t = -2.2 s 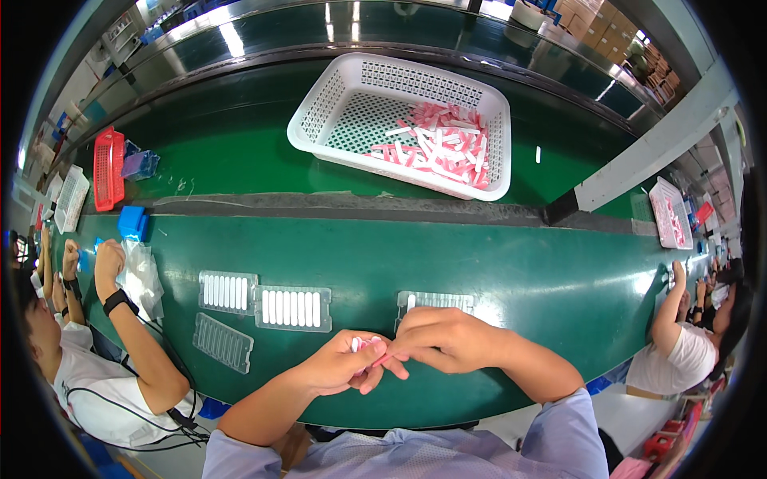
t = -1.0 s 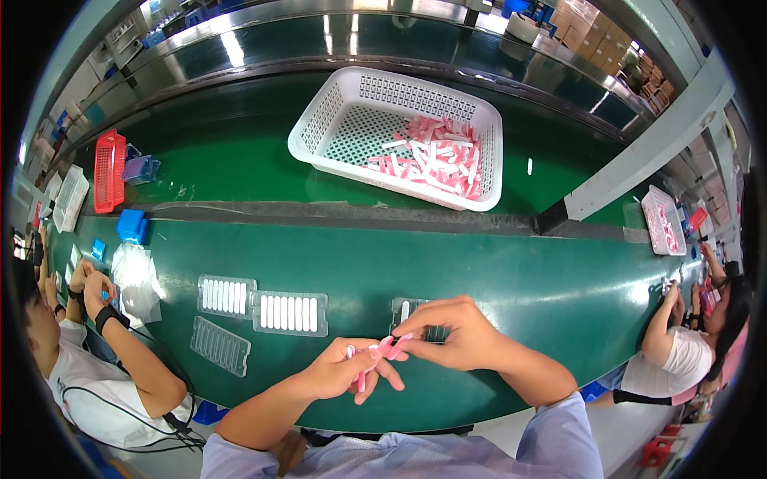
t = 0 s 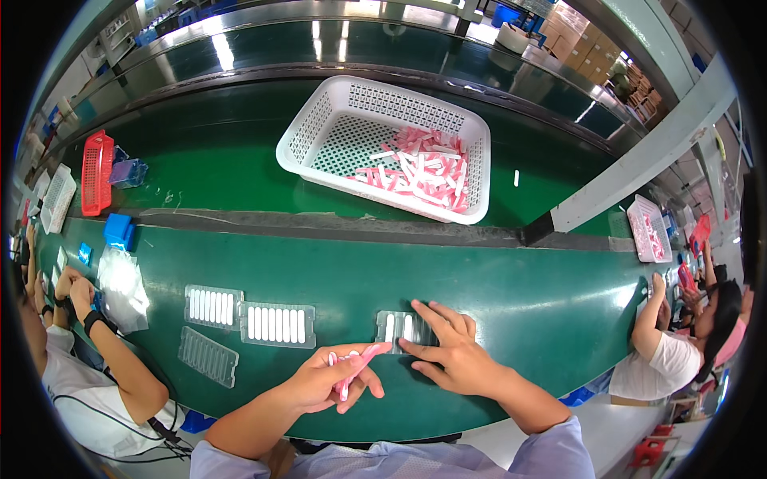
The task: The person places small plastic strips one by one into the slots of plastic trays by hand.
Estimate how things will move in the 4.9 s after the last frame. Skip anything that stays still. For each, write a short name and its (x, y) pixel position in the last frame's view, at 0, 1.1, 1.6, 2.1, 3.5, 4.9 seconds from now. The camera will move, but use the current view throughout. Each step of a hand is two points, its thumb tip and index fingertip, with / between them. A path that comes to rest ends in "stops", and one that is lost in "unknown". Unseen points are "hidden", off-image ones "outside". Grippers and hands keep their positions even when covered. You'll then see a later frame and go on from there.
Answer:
bunch of pink and white strips: (351, 365) (362, 366) (362, 376) (361, 363) (359, 356) (366, 373)
pink and white plastic strip: hidden (393, 364) (387, 371) (417, 323) (398, 332) (398, 332)
left hand: (359, 355)/(387, 346) (374, 353)/(397, 357) (368, 357)/(394, 368) (375, 358)/(389, 358) (371, 348)/(386, 349) (379, 364)/(395, 363)
right hand: (419, 366)/(407, 347) (404, 349)/(400, 357) (400, 367)/(403, 359) (427, 305)/(424, 313) (407, 323)/(406, 289) (424, 366)/(423, 365)

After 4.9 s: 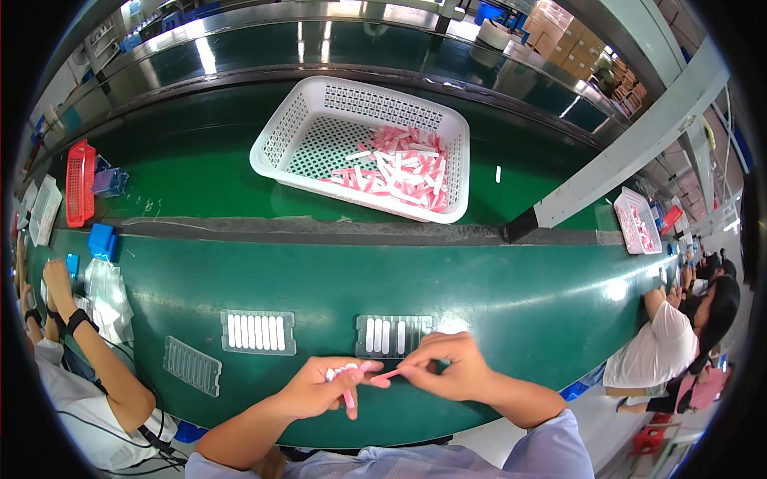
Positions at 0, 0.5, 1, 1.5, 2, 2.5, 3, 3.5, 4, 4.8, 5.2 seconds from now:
bunch of pink and white strips: (349, 378) (347, 373) (358, 374) (350, 375) (352, 374) (343, 371) (340, 370) (364, 374) (379, 394) hidden hidden
pink and white plastic strip: (387, 375) (394, 335) stops
pink and white plastic strip: hidden hidden (389, 355) (416, 327) (410, 341) stops
pink and white plastic strip: hidden hidden hidden hidden hidden (414, 317) (416, 355) hidden hidden (417, 343) (417, 343)
pink and white plastic strip: hidden hidden hidden hidden hidden hidden hidden hidden (429, 371) (439, 338) (457, 338)
left hand: (361, 368)/(379, 367) (357, 366)/(371, 368) (374, 369)/(389, 364) (364, 368)/(379, 365) (364, 367)/(375, 368) (360, 361)/(373, 366) (360, 359)/(374, 368) (382, 370)/(391, 380) (409, 401)/(412, 402) (380, 375)/(386, 352) (378, 362)/(382, 340)
right hand: (407, 370)/(405, 369) (395, 371)/(399, 347) (397, 350)/(396, 350) (421, 329)/(415, 320) (407, 331)/(406, 305) (429, 312)/(424, 311) (417, 344)/(407, 314) (414, 364)/(409, 347) (446, 361)/(450, 361) (445, 355)/(449, 347) (463, 343)/(465, 338)

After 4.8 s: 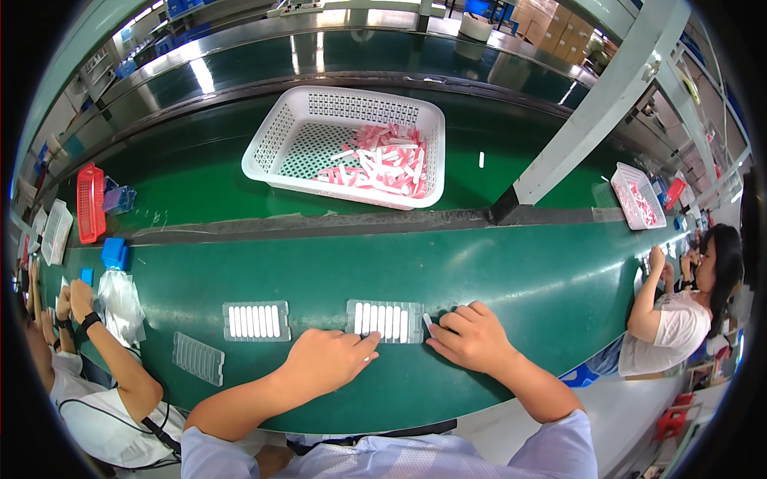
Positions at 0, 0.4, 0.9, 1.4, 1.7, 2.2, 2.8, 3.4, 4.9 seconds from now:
bunch of pink and white strips: hidden hidden (345, 332) (354, 349) (355, 344) (346, 329) hidden hidden hidden
pink and white plastic strip: (428, 321) (446, 321) (449, 320) (413, 318) (411, 325) (411, 325) hidden hidden hidden
left hand: (372, 361)/(377, 337) (370, 348)/(372, 325) (363, 333)/(360, 309) (368, 350)/(370, 329) (370, 347)/(371, 320) (371, 348)/(363, 303) (382, 340)/(380, 289) (390, 334)/(381, 284) (343, 308)/(337, 284)
right hand: (437, 339)/(440, 331) (455, 327)/(457, 321) (455, 320)/(456, 319) (417, 341)/(417, 320) (417, 367)/(412, 329) (412, 353)/(407, 315) (423, 337)/(421, 306) (422, 332)/(421, 299) (380, 333)/(392, 308)

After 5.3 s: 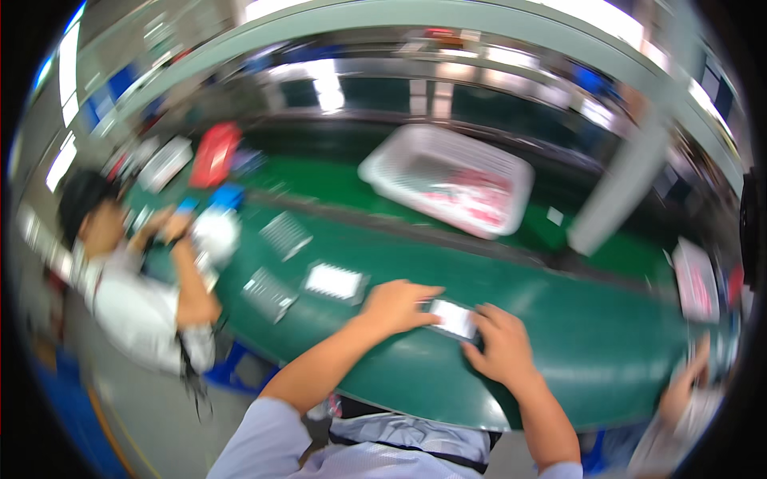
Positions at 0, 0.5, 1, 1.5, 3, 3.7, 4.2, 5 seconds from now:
clear tray filled with white strips: (336, 283) (336, 283) (336, 283) (336, 283) (336, 283) (336, 283) (341, 283) (382, 294)
bunch of pink and white strips: hidden hidden hidden (407, 300) (402, 313) (393, 319) (365, 320) (326, 320)
left hand: (441, 323)/(441, 289) (462, 314)/(448, 286) (443, 326)/(428, 282) (429, 329)/(429, 288) (425, 318)/(429, 307) (416, 320)/(421, 307) (335, 291)/(327, 275) (346, 314)/(328, 296)
right hand: (470, 346)/(478, 317) (486, 335)/(488, 305) (478, 356)/(489, 321) (479, 471)/(476, 474) (497, 469)/(498, 471) (534, 472)/(538, 471) (554, 448)/(555, 447) (457, 336)/(465, 288)

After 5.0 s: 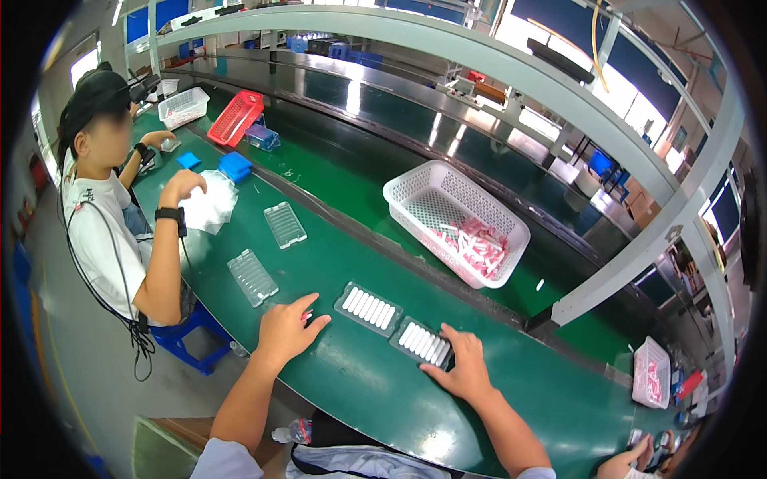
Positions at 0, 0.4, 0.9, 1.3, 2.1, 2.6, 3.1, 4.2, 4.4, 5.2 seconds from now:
clear slotted plastic tray: (423, 344) (386, 310) (281, 264) (278, 257) stops
clear tray filled with white strips: (368, 309) (329, 286) (246, 243) (235, 235) stops
empty clear slotted tray: (252, 277) (249, 274) (327, 339) (334, 341) (396, 347) stops
clear slotted plastic tray: (285, 224) (285, 224) (285, 224) (298, 222) (468, 359) (463, 357) (463, 360) (468, 362) (468, 363) (477, 358)
bunch of pink and white strips: (307, 316) (263, 294) (343, 372) (337, 376) (352, 353) hidden hidden hidden hidden hidden
left hand: (329, 317)/(316, 294) (276, 293)/(266, 282) (359, 367)/(349, 350) (356, 369)/(347, 352) (379, 368)/(345, 331) (194, 440)/(192, 451) (220, 390)/(214, 395) (441, 278)/(447, 249) (447, 261)/(447, 247) (464, 357)/(473, 364)
right hand: (426, 367)/(446, 327) (386, 333)/(398, 293) (281, 284)/(295, 255) (286, 250)/(301, 239) (483, 379)/(494, 375) (484, 375)/(490, 372) (480, 378)/(487, 374) (462, 380)/(479, 351) (460, 379)/(479, 350) (460, 401)/(487, 368)

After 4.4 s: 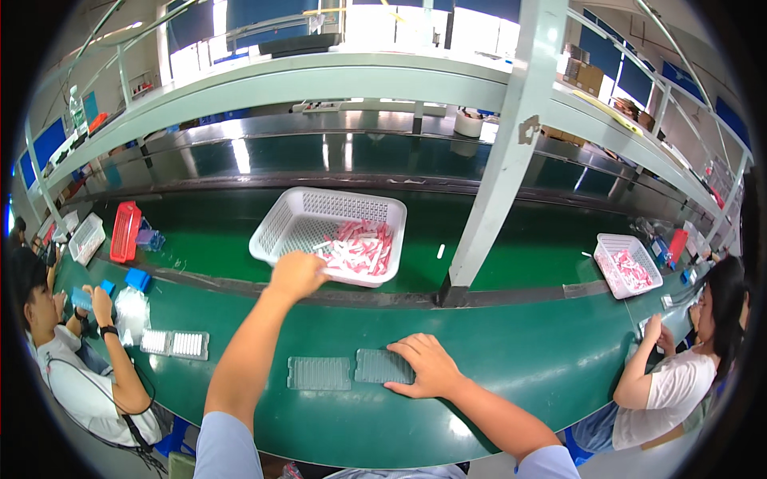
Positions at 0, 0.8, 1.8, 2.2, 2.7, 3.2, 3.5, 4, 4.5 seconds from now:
bunch of pink and white strips: hidden (364, 376) (359, 372) (365, 383) (313, 334) (316, 349) (326, 357) stops
pink and white plastic strip: hidden hidden hidden hidden (383, 363) (369, 362) stops
pink and white plastic strip: hidden hidden hidden hidden hidden hidden hidden (364, 359) (383, 361)
left hand: (329, 278)/(325, 264) (377, 363)/(392, 364) (372, 371)/(388, 365) (379, 391)/(398, 379) (329, 334)/(336, 319) (327, 346)/(339, 334) (338, 357)/(350, 345) (338, 351)/(355, 347) (337, 358)/(348, 348)
right hand: (391, 383)/(393, 348) (393, 406)/(396, 368) (377, 391)/(371, 353) (383, 380)/(380, 368) (389, 363)/(389, 365) (374, 365)/(366, 341) (367, 353)/(368, 324) (374, 350)/(374, 351) (388, 367)/(386, 360)

